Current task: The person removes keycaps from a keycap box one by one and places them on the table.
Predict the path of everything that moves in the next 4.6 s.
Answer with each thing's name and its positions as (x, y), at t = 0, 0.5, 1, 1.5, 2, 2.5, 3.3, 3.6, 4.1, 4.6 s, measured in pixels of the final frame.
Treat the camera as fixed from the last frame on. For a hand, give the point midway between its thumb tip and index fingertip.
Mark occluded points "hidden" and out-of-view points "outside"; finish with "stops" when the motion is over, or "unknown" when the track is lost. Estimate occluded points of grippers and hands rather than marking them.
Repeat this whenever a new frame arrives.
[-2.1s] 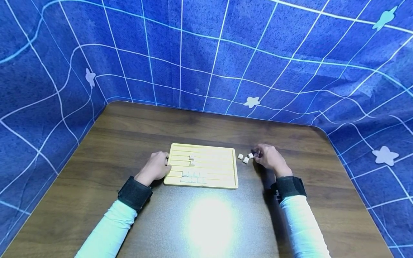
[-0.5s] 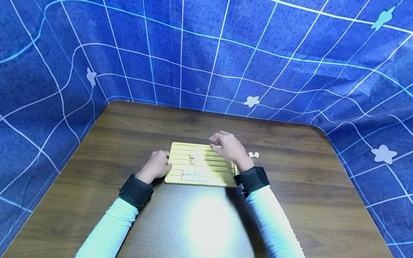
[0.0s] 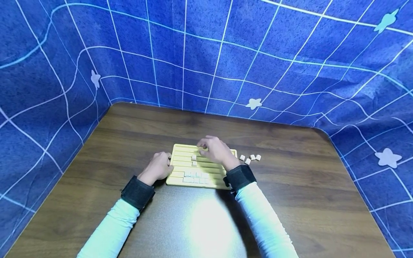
small cream keycap: (194, 158) (194, 158) (194, 157) (194, 156) (203, 152) hidden hidden hidden hidden hidden
right hand: (194, 149) (188, 156) (187, 157) (187, 157) (194, 151) (216, 149) (240, 152) stops

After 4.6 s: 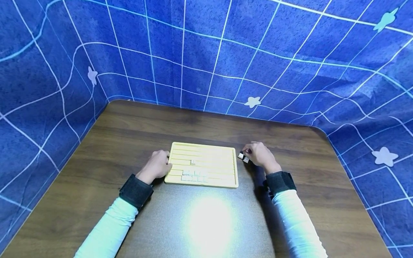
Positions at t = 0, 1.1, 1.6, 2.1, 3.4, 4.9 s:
small cream keycap: (193, 162) (193, 162) (193, 162) (193, 162) (193, 161) (214, 156)
right hand: (239, 152) (226, 143) (207, 148) (191, 156) (186, 164) (209, 155)

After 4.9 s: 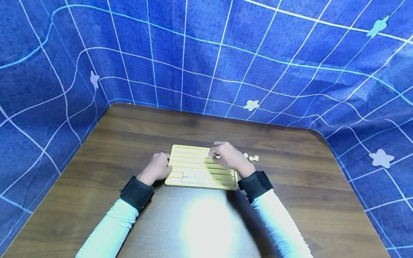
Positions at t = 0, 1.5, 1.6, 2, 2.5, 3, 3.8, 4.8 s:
small cream keycap: (214, 158) (252, 170) (252, 170) hidden hidden hidden (252, 170) (252, 170)
right hand: (209, 157) (246, 171) (246, 171) (246, 172) (234, 167) (216, 164) (202, 178) (200, 183)

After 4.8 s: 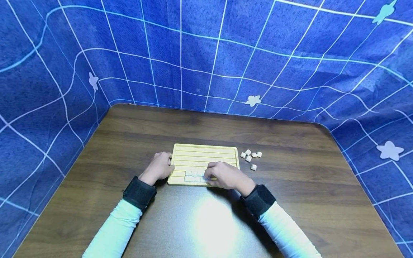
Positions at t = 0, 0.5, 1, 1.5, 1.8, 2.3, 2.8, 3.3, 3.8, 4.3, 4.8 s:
wide pale blue keycap: (206, 174) (206, 174) (206, 174) (205, 174) (206, 174) (207, 173) (206, 173) (206, 173) (211, 168) (228, 164) (247, 162)
right hand: (202, 181) (202, 181) (202, 181) (201, 181) (202, 181) (200, 175) (199, 175) (199, 174) (205, 169) (222, 164) (241, 161)

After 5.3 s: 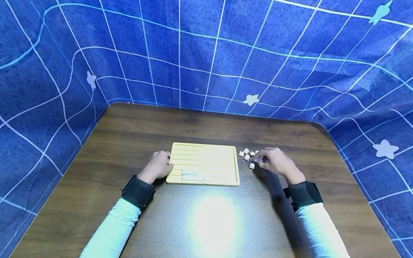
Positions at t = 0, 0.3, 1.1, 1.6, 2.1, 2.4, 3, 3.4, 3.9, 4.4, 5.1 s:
small pale blue keycap: (206, 178) (206, 178) (206, 178) (206, 178) (206, 178) (206, 178) (206, 178) (206, 178) (206, 177) (212, 173) (236, 164)
right hand: (252, 160) (253, 161) (254, 161) (239, 159) (209, 173) (200, 179) (200, 180) (201, 179) (201, 179) (207, 175) (231, 164)

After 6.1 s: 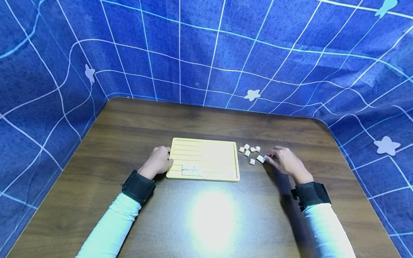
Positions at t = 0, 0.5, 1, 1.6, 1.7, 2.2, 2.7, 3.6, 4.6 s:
right hand: (261, 156) (263, 157) (262, 156) (248, 149) (242, 149) (214, 152) (196, 162) (189, 170) (190, 169)

